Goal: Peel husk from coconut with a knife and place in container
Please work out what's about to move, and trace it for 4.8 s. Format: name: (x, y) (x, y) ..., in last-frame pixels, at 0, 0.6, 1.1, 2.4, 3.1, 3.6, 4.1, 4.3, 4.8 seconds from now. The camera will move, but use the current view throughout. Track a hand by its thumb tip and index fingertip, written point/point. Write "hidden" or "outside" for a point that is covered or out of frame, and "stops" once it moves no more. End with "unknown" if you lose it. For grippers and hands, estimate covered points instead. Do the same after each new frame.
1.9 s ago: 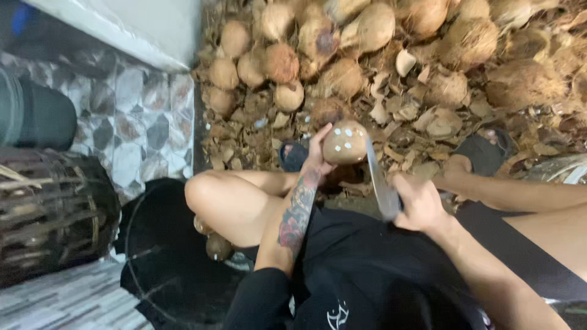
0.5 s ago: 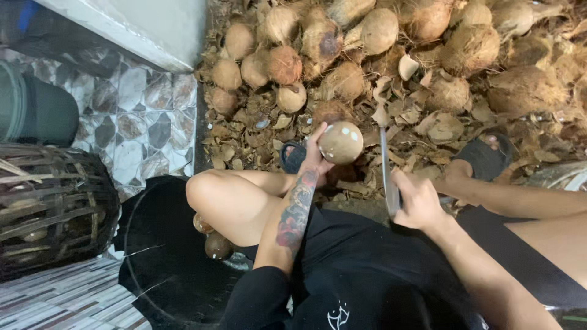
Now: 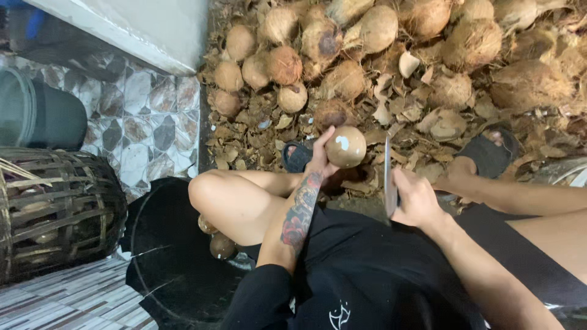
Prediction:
smooth shelled coconut with white nicks: (346, 147) (341, 145) (332, 143) (126, 201) (205, 219) (200, 216) (206, 208) (206, 208) hidden
curved knife with black handle: (389, 179) (361, 168) (379, 126) hidden hidden hidden hidden (388, 150) (388, 150)
left hand: (332, 127)/(347, 131) (337, 135)/(342, 130) (318, 129)/(324, 135) (94, 219)/(103, 204) (172, 241)/(196, 219) (179, 247)/(191, 221) (114, 221)/(124, 214) (45, 155)/(62, 140) (314, 78)/(299, 79)
right hand: (382, 204)/(391, 185) (385, 201)/(384, 183) (377, 160)/(399, 135) (130, 174)/(131, 178) (199, 205)/(211, 204) (201, 212)/(204, 202) (150, 203)/(158, 198) (129, 99)/(125, 104) (405, 101)/(399, 105)

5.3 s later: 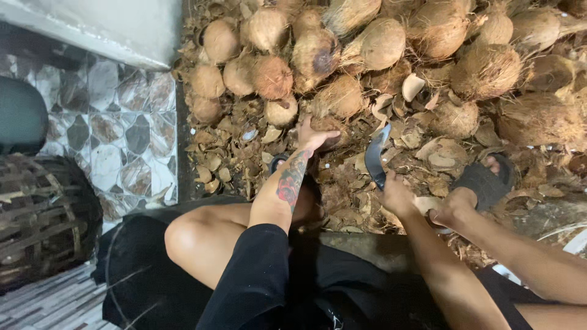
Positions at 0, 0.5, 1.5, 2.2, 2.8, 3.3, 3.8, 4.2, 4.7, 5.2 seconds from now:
curved knife with black handle: (375, 160) (397, 180) (402, 198) (434, 179) (475, 181) (545, 158) outside outside (425, 187) outside
brown hairy coconut: (328, 130) (324, 140) (334, 178) (352, 199) (370, 216) (374, 184) (337, 167) (343, 163) (355, 168) (332, 173)
tuft of coconut husk: hidden (357, 135) (370, 173) (402, 198) (432, 192) (471, 162) hidden hidden hidden hidden
left hand: (343, 135)/(311, 118) (316, 122)/(323, 126) (321, 163)/(336, 163) (336, 180)/(354, 175) (367, 228)/(386, 190) (352, 189)/(370, 170) (319, 161)/(333, 153) (325, 155)/(342, 150) (349, 128)/(364, 129) (314, 162)/(332, 161)
right hand: (373, 199)/(388, 181) (385, 200)/(392, 200) (378, 237)/(378, 238) (380, 214)/(389, 223) (420, 196)/(423, 204) (490, 156)/(498, 171) outside outside (400, 200)/(406, 203) (377, 301)/(381, 303)

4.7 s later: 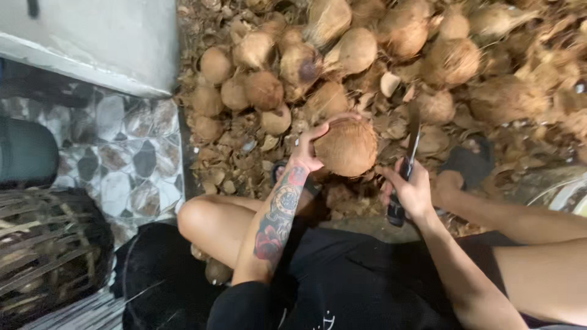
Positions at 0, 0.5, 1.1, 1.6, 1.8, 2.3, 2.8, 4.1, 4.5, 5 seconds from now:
curved knife with black handle: (410, 156) (475, 279) (491, 281) (419, 221) (356, 189) (359, 195) (368, 201) (439, 263) (359, 187) (383, 191)
brown hairy coconut: (346, 147) (327, 161) (331, 160) (333, 159) (333, 160) (341, 164) (332, 158) (335, 162) (338, 160) (338, 167)
left hand: (336, 109)/(351, 112) (310, 150)/(327, 150) (312, 147)/(332, 149) (321, 147)/(330, 149) (326, 148)/(328, 145) (320, 147)/(340, 148) (318, 147)/(333, 148) (323, 148)/(336, 150) (323, 146)/(336, 149) (327, 156)/(337, 147)
right hand: (389, 171)/(394, 172) (375, 252)/(379, 254) (384, 256)/(393, 255) (370, 249)/(375, 251) (368, 228)/(374, 234) (365, 242)/(369, 245) (375, 242)/(380, 244) (377, 245)/(375, 251) (373, 235)/(380, 238) (381, 223)/(385, 230)

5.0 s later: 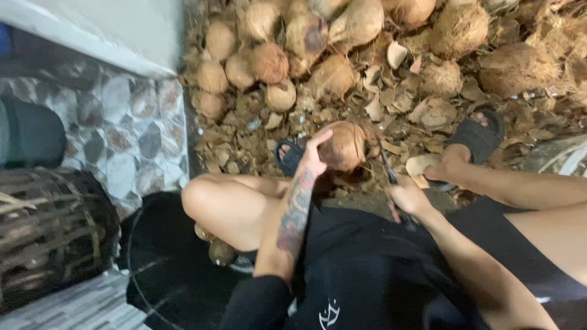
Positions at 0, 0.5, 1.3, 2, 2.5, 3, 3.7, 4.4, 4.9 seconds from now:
curved knife with black handle: (387, 170) (363, 165) (390, 176) (393, 162) (387, 168) (379, 168) (430, 148) (479, 248) (422, 154)
brown hairy coconut: (342, 146) (342, 147) (331, 141) (339, 138) (338, 138) (337, 141) (334, 141) (328, 137) (332, 142)
left hand: (331, 133)/(341, 127) (333, 129)/(340, 132) (306, 125)/(330, 120) (323, 126)/(335, 128) (322, 128)/(331, 125) (322, 127)/(332, 127) (324, 126)/(333, 126) (320, 128)/(321, 120) (316, 126)/(333, 132)
right hand: (385, 201)/(390, 208) (382, 201)/(387, 207) (388, 205)/(393, 219) (392, 206)/(397, 210) (392, 206)/(393, 213) (384, 205)/(393, 213) (391, 206)/(392, 207) (384, 215)/(383, 217) (392, 211)/(393, 219)

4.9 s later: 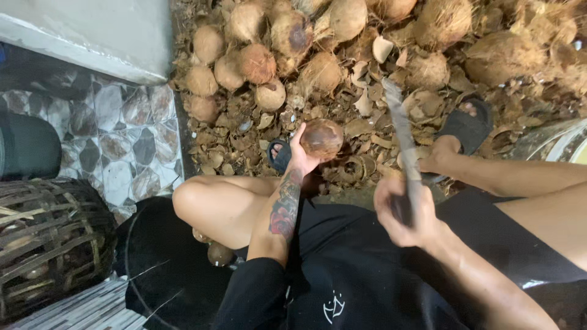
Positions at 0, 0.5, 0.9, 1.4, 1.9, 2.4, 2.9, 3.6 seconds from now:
curved knife with black handle: (404, 147) (387, 141) (365, 169) (376, 172) (377, 171) (364, 167) (367, 171) (360, 164)
brown hairy coconut: (322, 139) (322, 134) (328, 154) (324, 143) (325, 141) (330, 142) (322, 140) (320, 135)
left hand: (304, 125)/(323, 129) (305, 121)/(319, 124) (314, 125)/(325, 128) (309, 123)/(325, 128) (312, 124)/(326, 128) (316, 127)/(326, 130) (305, 123)/(322, 123) (299, 121)/(312, 123)
right hand: (377, 205)/(380, 212) (385, 195)/(387, 195) (375, 205)/(376, 204) (376, 201)/(385, 204) (375, 202)/(385, 212) (379, 206)/(383, 206) (370, 204)/(381, 212) (362, 193)/(368, 204)

